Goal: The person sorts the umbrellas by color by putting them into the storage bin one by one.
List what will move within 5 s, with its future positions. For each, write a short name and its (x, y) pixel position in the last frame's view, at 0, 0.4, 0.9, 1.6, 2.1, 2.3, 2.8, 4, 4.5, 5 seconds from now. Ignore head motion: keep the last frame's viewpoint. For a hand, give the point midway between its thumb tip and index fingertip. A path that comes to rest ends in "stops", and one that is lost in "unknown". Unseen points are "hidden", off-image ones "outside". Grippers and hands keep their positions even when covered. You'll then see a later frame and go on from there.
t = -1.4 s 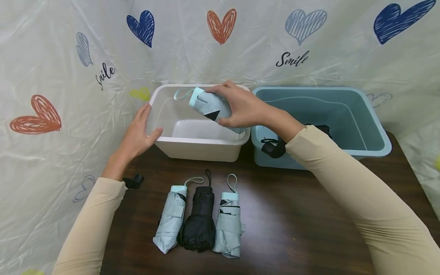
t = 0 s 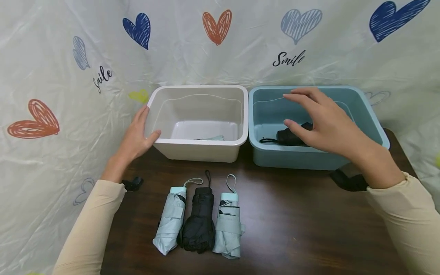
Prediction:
left hand: (159, 118) (158, 118) (158, 118) (159, 118) (158, 117) (152, 117) (130, 141) (176, 201) (178, 208) (179, 213)
right hand: (292, 112) (316, 115) (340, 121) (363, 123) (368, 123) (369, 123) (368, 123) (372, 125) stops

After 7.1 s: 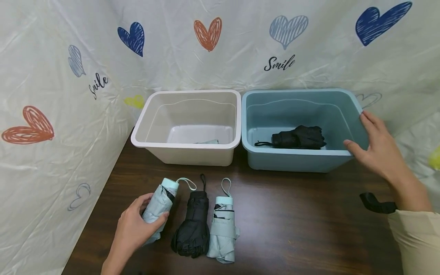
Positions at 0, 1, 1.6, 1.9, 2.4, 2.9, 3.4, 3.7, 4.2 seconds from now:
light blue folded umbrella: (157, 211) (151, 195) (148, 183) (150, 178) (157, 160) (164, 144) (167, 124) (171, 114) (176, 114)
left hand: (166, 204) (160, 189) (158, 177) (160, 172) (167, 156) (173, 140) (176, 122) (179, 114) (184, 116)

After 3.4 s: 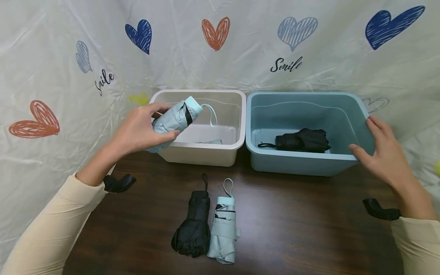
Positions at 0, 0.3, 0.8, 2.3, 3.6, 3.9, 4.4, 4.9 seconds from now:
light blue folded umbrella: (172, 123) (176, 113) (181, 113) (201, 131) stops
left hand: (181, 120) (184, 113) (189, 115) (177, 118) (178, 169) (184, 182) (193, 201) (202, 211)

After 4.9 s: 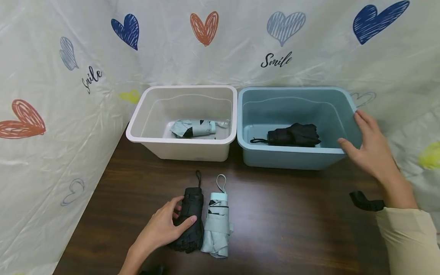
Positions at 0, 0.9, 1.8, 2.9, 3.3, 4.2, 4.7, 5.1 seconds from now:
black folded umbrella: (188, 220) (189, 219) (190, 220) (190, 216) (190, 212) (195, 188) (203, 172) (212, 155)
left hand: (195, 207) (197, 211) (198, 212) (198, 207) (197, 202) (202, 180) (212, 164) (221, 148)

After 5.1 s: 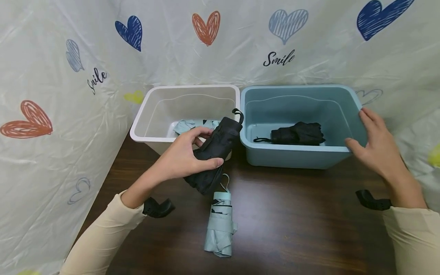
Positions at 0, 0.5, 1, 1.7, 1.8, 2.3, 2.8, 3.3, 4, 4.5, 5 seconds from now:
black folded umbrella: (214, 154) (225, 134) (238, 113) (253, 95) (255, 94) (266, 93) (278, 101) (282, 110) (284, 134) stops
left hand: (223, 147) (235, 127) (246, 106) (262, 89) (263, 87) (275, 88) (288, 99) (291, 108) (270, 103) (227, 129) (212, 156)

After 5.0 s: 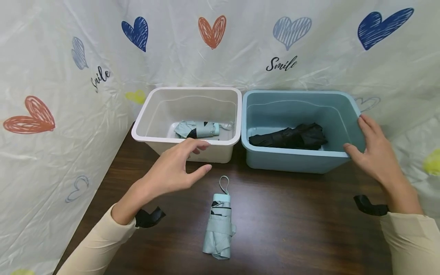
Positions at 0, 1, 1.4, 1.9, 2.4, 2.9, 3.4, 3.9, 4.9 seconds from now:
left hand: (215, 157) (214, 191) (221, 199) (226, 206) (228, 211) (230, 214) (229, 216) (225, 218) (220, 215)

